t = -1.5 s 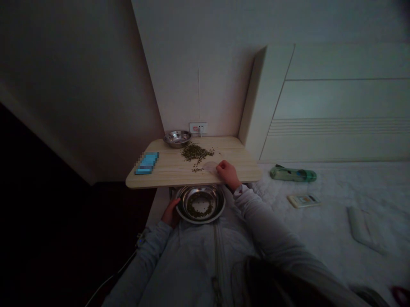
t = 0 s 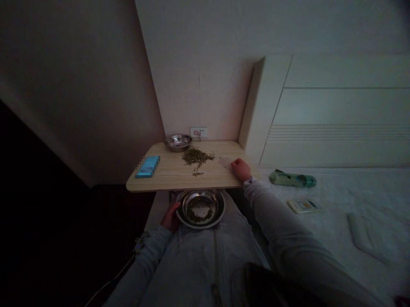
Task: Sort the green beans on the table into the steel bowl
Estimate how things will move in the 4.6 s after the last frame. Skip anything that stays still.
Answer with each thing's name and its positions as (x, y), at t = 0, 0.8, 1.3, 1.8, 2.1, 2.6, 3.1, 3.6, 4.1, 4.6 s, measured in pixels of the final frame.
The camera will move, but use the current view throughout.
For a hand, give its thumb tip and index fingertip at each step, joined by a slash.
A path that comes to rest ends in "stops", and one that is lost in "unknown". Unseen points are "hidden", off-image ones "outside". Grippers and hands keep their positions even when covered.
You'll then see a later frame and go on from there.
clear plastic scraper: (225, 162) (214, 170) (212, 170) (214, 170) (212, 172) (210, 175) (209, 178) stops
right hand: (233, 164)/(234, 166) (220, 168)/(219, 170) (220, 169)/(218, 170) (221, 168)/(220, 170) (221, 169)/(219, 171) (219, 171)/(218, 174) (218, 174)/(217, 176) (218, 175)/(218, 178) (217, 172)/(215, 174) (215, 174)/(213, 176)

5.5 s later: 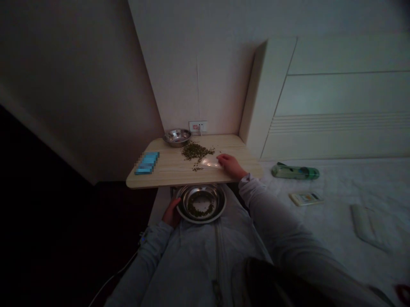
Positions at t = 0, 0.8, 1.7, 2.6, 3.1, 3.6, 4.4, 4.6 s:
clear plastic scraper: (210, 162) (209, 165) (213, 170) (212, 169) (210, 168) (210, 169) (210, 172) (210, 173)
right hand: (217, 161)/(215, 164) (220, 164)/(216, 163) (222, 165)/(221, 167) (221, 165)/(219, 167) (220, 166)/(218, 166) stops

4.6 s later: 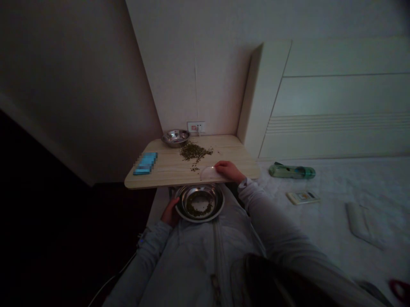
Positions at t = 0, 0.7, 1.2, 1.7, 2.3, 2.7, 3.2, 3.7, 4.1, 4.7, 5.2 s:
clear plastic scraper: (209, 173) (211, 169) (208, 166) (206, 168) (205, 169) (205, 170) (205, 168) (208, 167) (210, 165) (202, 173) (201, 173)

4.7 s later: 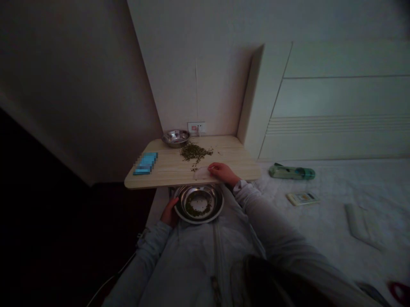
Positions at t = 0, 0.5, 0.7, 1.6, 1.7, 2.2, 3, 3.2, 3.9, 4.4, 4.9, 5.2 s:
clear plastic scraper: (202, 173) (201, 174) (201, 172) (204, 163) (204, 163) (204, 167) (203, 171) (203, 172) (201, 173) (200, 175) (201, 174) (205, 174)
right hand: (210, 170)/(208, 171) (209, 171)/(208, 171) (211, 169)/(208, 169) (213, 161)/(210, 160) (213, 162)/(210, 161) (213, 163)/(210, 164) (212, 167)/(210, 169) (212, 168)/(210, 170) (209, 170)/(207, 170) (209, 171)/(207, 171) (210, 169)/(208, 170) (213, 167)/(211, 170)

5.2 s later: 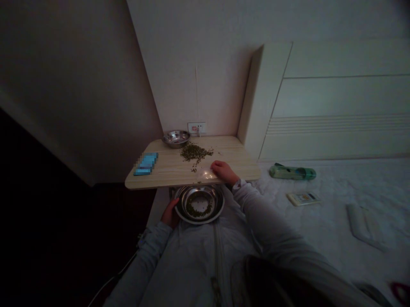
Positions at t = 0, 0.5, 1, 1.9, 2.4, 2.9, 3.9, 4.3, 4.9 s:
clear plastic scraper: (206, 174) (206, 175) (202, 175) (203, 172) (213, 172) (214, 171) (211, 165) (221, 157) (227, 162)
right hand: (213, 167)/(212, 171) (213, 169)/(212, 172) (211, 170)/(208, 171) (210, 168)/(206, 169) (221, 169)/(219, 170) (223, 170)/(222, 171) (218, 164)/(218, 164) (228, 158)/(228, 158) (235, 161)/(233, 161)

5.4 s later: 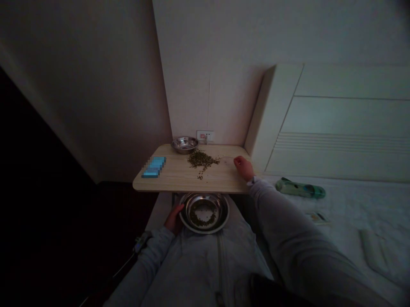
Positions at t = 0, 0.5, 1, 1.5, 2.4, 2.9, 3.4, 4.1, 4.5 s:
clear plastic scraper: (228, 162) (214, 170) (213, 174) (212, 176) (211, 182) (210, 172) stops
right hand: (235, 162)/(234, 161) (221, 169)/(219, 169) (221, 171)/(219, 172) (221, 174)/(219, 175) (221, 176)/(219, 178) (218, 172)/(216, 173) stops

